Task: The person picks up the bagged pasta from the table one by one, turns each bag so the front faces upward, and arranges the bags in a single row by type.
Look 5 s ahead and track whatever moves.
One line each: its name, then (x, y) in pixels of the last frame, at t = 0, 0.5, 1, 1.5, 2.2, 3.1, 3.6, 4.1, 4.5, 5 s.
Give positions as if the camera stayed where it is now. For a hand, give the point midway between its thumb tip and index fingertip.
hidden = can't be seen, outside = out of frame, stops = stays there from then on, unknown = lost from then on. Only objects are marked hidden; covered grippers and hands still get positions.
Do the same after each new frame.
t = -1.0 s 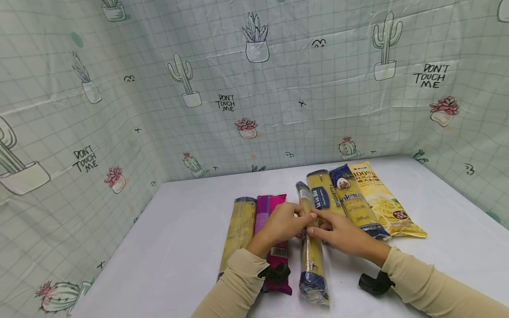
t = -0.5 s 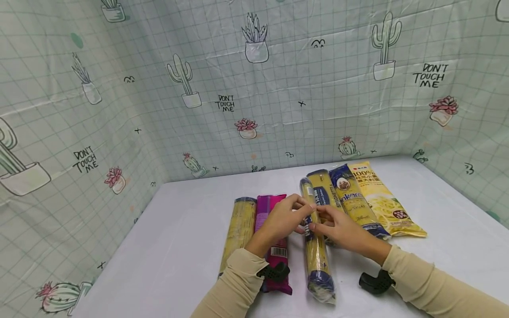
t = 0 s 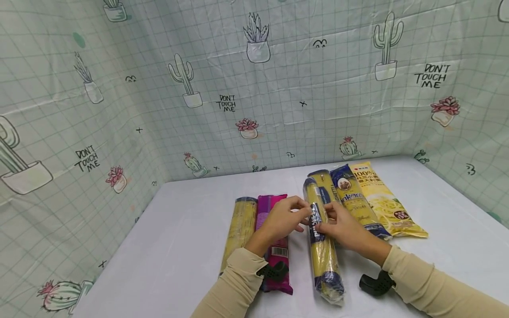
right hand: (318, 215) (322, 212) (327, 210) (328, 209) (327, 209) (320, 209) (323, 211) (324, 210) (321, 210) (319, 210)

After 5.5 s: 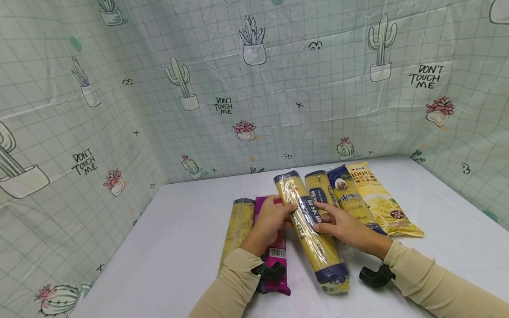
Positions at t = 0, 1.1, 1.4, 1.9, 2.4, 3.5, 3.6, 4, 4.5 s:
clear La Sicilia spaghetti bag with blue ends: (309, 229) (304, 212) (305, 209) (305, 209) (304, 208) (311, 213) (311, 212) (317, 206) (319, 202)
left hand: (293, 200) (289, 191) (293, 189) (296, 190) (297, 194) (305, 196) (305, 196) (308, 201) (313, 206)
right hand: (314, 212) (316, 213) (317, 211) (316, 210) (316, 208) (318, 211) (319, 210) (324, 204) (326, 198)

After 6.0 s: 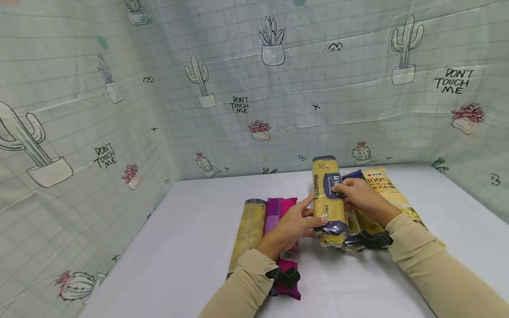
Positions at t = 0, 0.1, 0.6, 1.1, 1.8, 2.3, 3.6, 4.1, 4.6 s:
clear La Sicilia spaghetti bag with blue ends: (329, 200) (329, 200) (327, 206) (325, 208) (321, 212) stops
left hand: (324, 205) (322, 205) (321, 209) (320, 211) (325, 223) (318, 217) (299, 203) (282, 203) (277, 208)
right hand: (335, 191) (335, 191) (331, 196) (330, 198) (330, 200) (331, 200) (324, 200) (307, 211) (289, 232)

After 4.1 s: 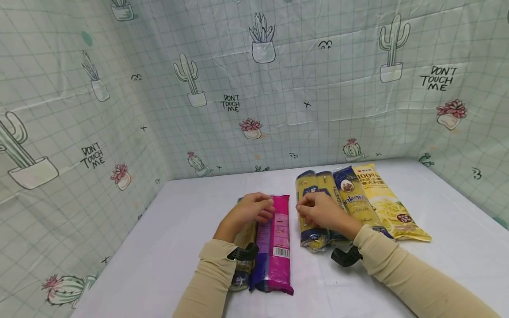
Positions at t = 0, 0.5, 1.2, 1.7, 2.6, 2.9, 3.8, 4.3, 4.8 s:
pink and purple spaghetti bag: (273, 242) (273, 242) (273, 242) (273, 243) (275, 241) (276, 241) (285, 239) (289, 237) (289, 231)
left hand: (275, 200) (269, 205) (265, 217) (267, 219) (269, 212) (276, 210) (287, 204) (279, 198) (277, 204)
right hand: (299, 208) (282, 229) (277, 237) (278, 236) (279, 230) (278, 221) (282, 216) (288, 217) (292, 212)

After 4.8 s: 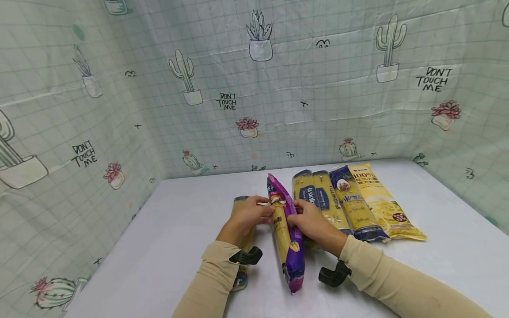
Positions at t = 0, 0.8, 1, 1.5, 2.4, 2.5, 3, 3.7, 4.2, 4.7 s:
pink and purple spaghetti bag: (285, 231) (287, 224) (287, 226) (287, 225) (281, 222) (282, 222) (283, 223) (286, 217) (286, 210) (282, 206)
left hand: (274, 204) (278, 202) (277, 201) (275, 199) (270, 194) (269, 194) (270, 194) (272, 192) (278, 190) (274, 187)
right hand: (289, 212) (292, 208) (291, 207) (287, 206) (286, 212) (286, 213) (284, 214) (288, 208) (290, 203) (292, 201)

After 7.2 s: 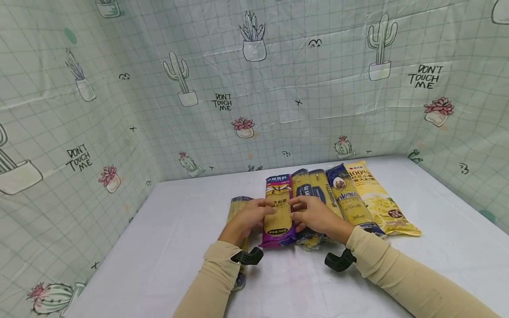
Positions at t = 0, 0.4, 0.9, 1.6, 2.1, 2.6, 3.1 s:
left hand: (279, 207) (281, 208) (272, 205) (243, 204) (234, 208) (233, 214) (233, 221)
right hand: (289, 208) (290, 209) (287, 212) (277, 224) (260, 234) (246, 237) (244, 239)

